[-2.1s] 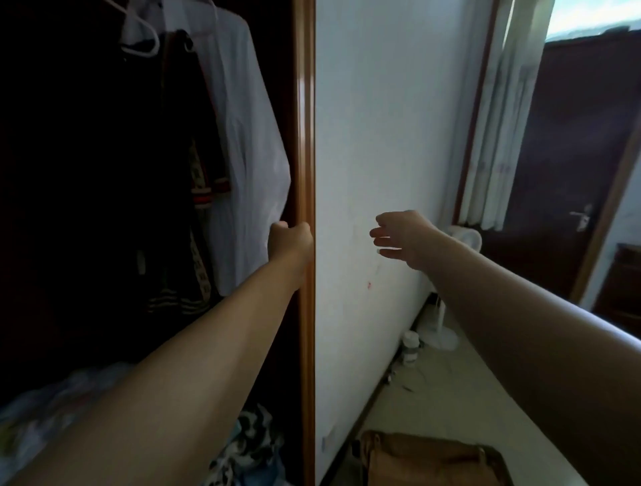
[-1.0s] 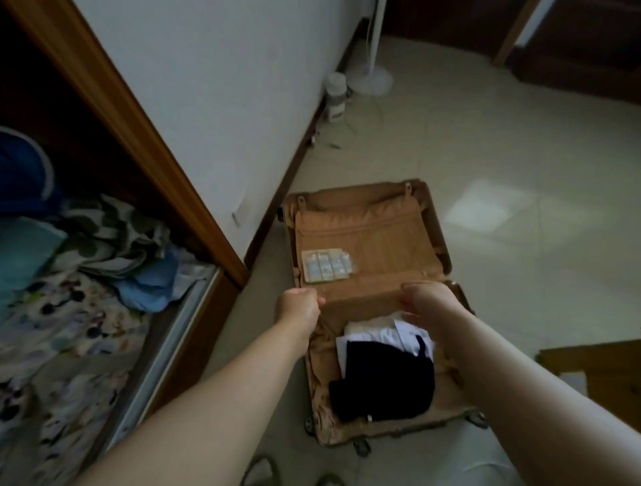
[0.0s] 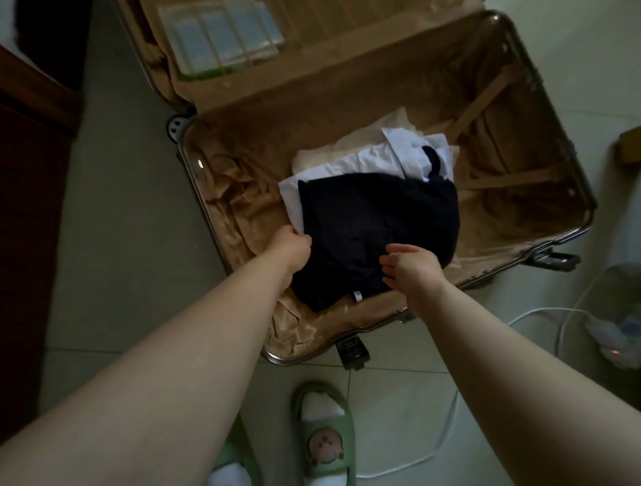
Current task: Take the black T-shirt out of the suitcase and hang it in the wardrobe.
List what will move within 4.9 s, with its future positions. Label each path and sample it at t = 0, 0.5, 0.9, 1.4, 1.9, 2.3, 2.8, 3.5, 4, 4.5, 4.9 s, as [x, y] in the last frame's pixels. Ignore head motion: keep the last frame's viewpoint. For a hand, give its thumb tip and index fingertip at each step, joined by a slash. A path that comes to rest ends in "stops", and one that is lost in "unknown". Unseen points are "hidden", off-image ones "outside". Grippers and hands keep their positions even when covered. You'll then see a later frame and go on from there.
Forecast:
black T-shirt: [371, 230] [384, 231] [367, 242] [258, 197] hidden hidden hidden hidden hidden hidden hidden
left hand: [309, 235]/[303, 230] [374, 270]/[375, 262] [324, 240]/[331, 268] [247, 202]/[279, 157] unknown
right hand: [386, 263]/[382, 250] [357, 231]/[367, 236] [392, 257]/[383, 249] [311, 113]/[290, 188] unknown

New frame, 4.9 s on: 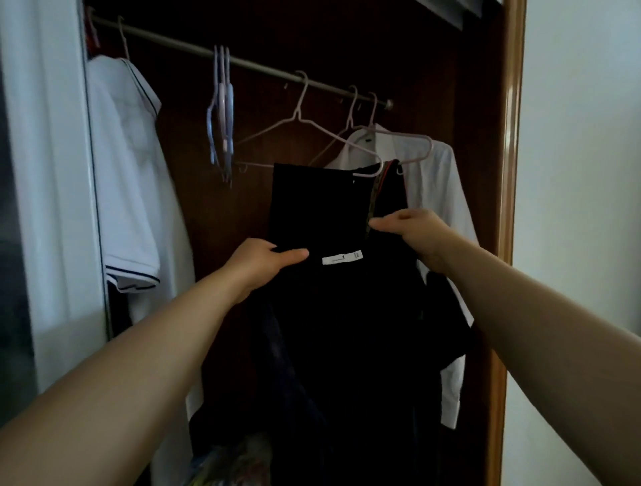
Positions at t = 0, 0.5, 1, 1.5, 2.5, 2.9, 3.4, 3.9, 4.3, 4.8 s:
black T-shirt: [351, 366] [252, 327] [232, 311] [257, 333] [340, 466] [356, 481] [288, 449] [278, 434] [300, 430] [305, 420]
light blue hanger: [228, 122] [228, 122] [227, 123] [260, 124] [380, 313] [428, 329] [421, 345] [405, 360] [393, 351] [415, 336]
left hand: [310, 255]/[299, 262] [258, 186]/[255, 197] [247, 187]/[249, 198] [261, 224]/[257, 224] [348, 298]/[355, 316] [327, 328]/[340, 321] [295, 316]/[286, 314] [296, 295]/[288, 299] [352, 289]/[348, 290] [313, 273]/[311, 272]
right hand: [370, 222]/[376, 231] [282, 109]/[276, 125] [234, 82]/[220, 88] [286, 100]/[274, 109] [420, 322]/[415, 315] [444, 286]/[450, 303] [436, 301]/[449, 321] [419, 314]/[432, 332] [395, 301]/[407, 320] [425, 287]/[435, 306]

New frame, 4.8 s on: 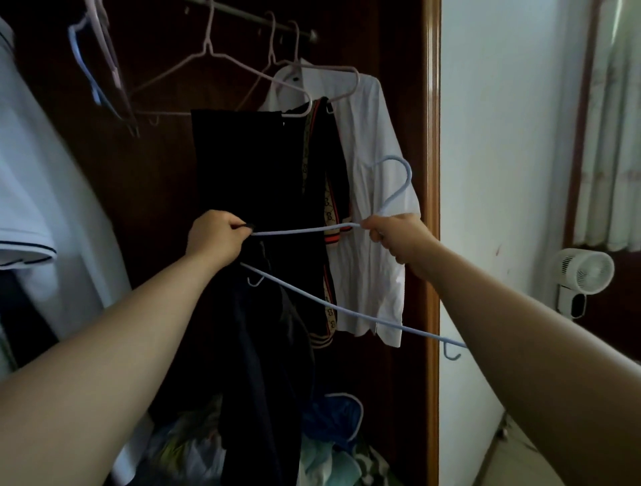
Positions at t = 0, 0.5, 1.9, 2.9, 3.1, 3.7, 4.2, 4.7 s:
black T-shirt: [260, 366] [281, 353] [280, 343] [313, 351] [317, 352] [302, 347] [307, 338] [304, 319]
light blue hanger: [356, 271] [331, 260] [288, 214] [275, 237] [273, 241] [268, 246] [283, 231] [300, 199]
left hand: [249, 225]/[248, 224] [319, 211]/[318, 210] [237, 201]/[243, 203] [270, 221]/[258, 242] [271, 219]/[259, 245] [269, 220]/[252, 243] [285, 203]/[273, 226] [238, 192]/[238, 210]
right hand: [360, 222]/[371, 238] [338, 224]/[348, 241] [388, 268]/[386, 262] [424, 257]/[418, 250] [426, 258]/[424, 252] [409, 232]/[405, 239] [340, 219]/[335, 223] [358, 184]/[356, 189]

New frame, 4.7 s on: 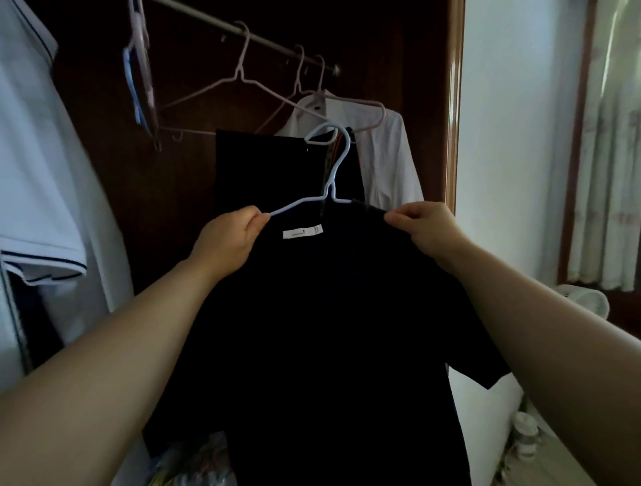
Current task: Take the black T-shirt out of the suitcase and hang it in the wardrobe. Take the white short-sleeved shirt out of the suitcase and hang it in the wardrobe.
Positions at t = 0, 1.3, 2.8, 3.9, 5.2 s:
black T-shirt: [330, 351] [310, 311] [244, 215] [318, 292] [318, 292]
light blue hanger: [329, 225] [300, 193] [207, 73] hidden hidden
left hand: [267, 215]/[264, 232] [234, 187]/[225, 199] [262, 189]/[238, 177] [487, 383]/[499, 388] outside
right hand: [388, 214]/[385, 219] [377, 191]/[375, 197] [297, 91]/[293, 87] [554, 387]/[558, 394] outside

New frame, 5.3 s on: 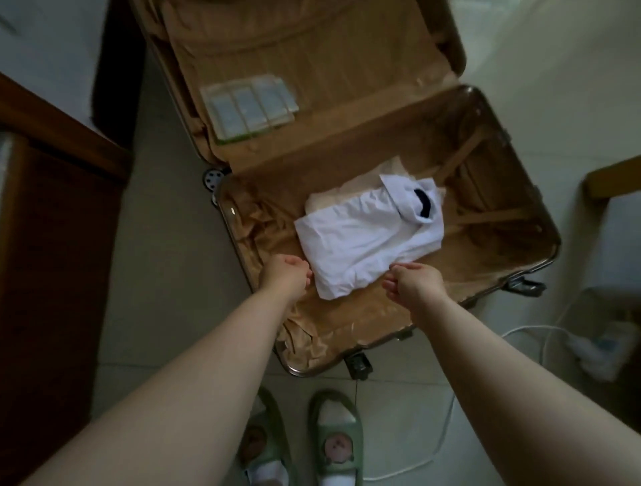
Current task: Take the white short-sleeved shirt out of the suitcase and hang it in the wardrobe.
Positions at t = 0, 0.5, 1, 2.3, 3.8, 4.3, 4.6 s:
white short-sleeved shirt with black-lined collar: [368, 235] [367, 234] [359, 258] [313, 208] hidden hidden hidden
left hand: [302, 260]/[304, 262] [336, 267]/[322, 270] [347, 306]/[348, 301] [270, 178]/[241, 207] unknown
right hand: [393, 276]/[386, 280] [369, 284]/[365, 281] [376, 236]/[378, 247] [294, 131]/[300, 149] unknown

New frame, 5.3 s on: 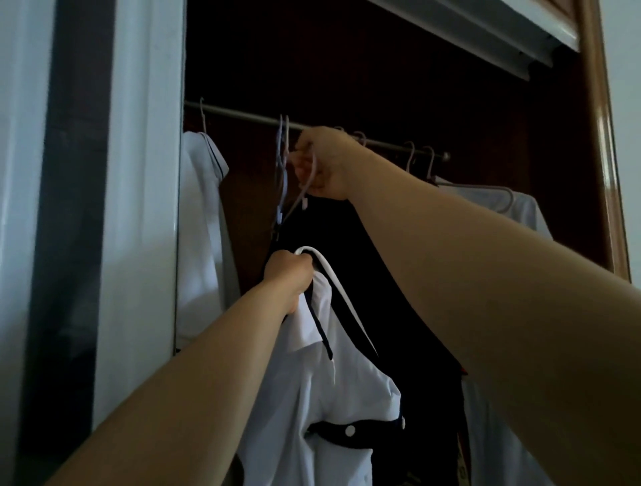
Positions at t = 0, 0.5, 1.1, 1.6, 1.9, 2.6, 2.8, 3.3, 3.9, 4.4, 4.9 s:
white short-sleeved shirt with black-lined collar: [320, 391] [350, 414] outside outside outside outside outside outside outside outside outside
pink hanger: [298, 175] [345, 189] [396, 288] [478, 366] [520, 440] [458, 456] [461, 457] [451, 394] [446, 376] [374, 394] [371, 381]
left hand: [305, 255]/[299, 258] [321, 276]/[325, 280] [410, 337]/[420, 343] [465, 423]/[466, 419] [388, 393]/[380, 399] [455, 382]/[442, 403] [445, 396]/[438, 400] [407, 356]/[404, 365] [385, 343]/[392, 343] [332, 362]/[330, 361] [326, 366]/[326, 359]
right hand: [297, 149]/[293, 156] [381, 173]/[375, 176] [480, 352]/[482, 357] [478, 323]/[475, 337] [525, 365]/[522, 389] [467, 395]/[467, 413] [470, 378]/[470, 396] [509, 450]/[524, 470] outside/[424, 467] [518, 466]/[522, 453] [548, 420]/[532, 396]

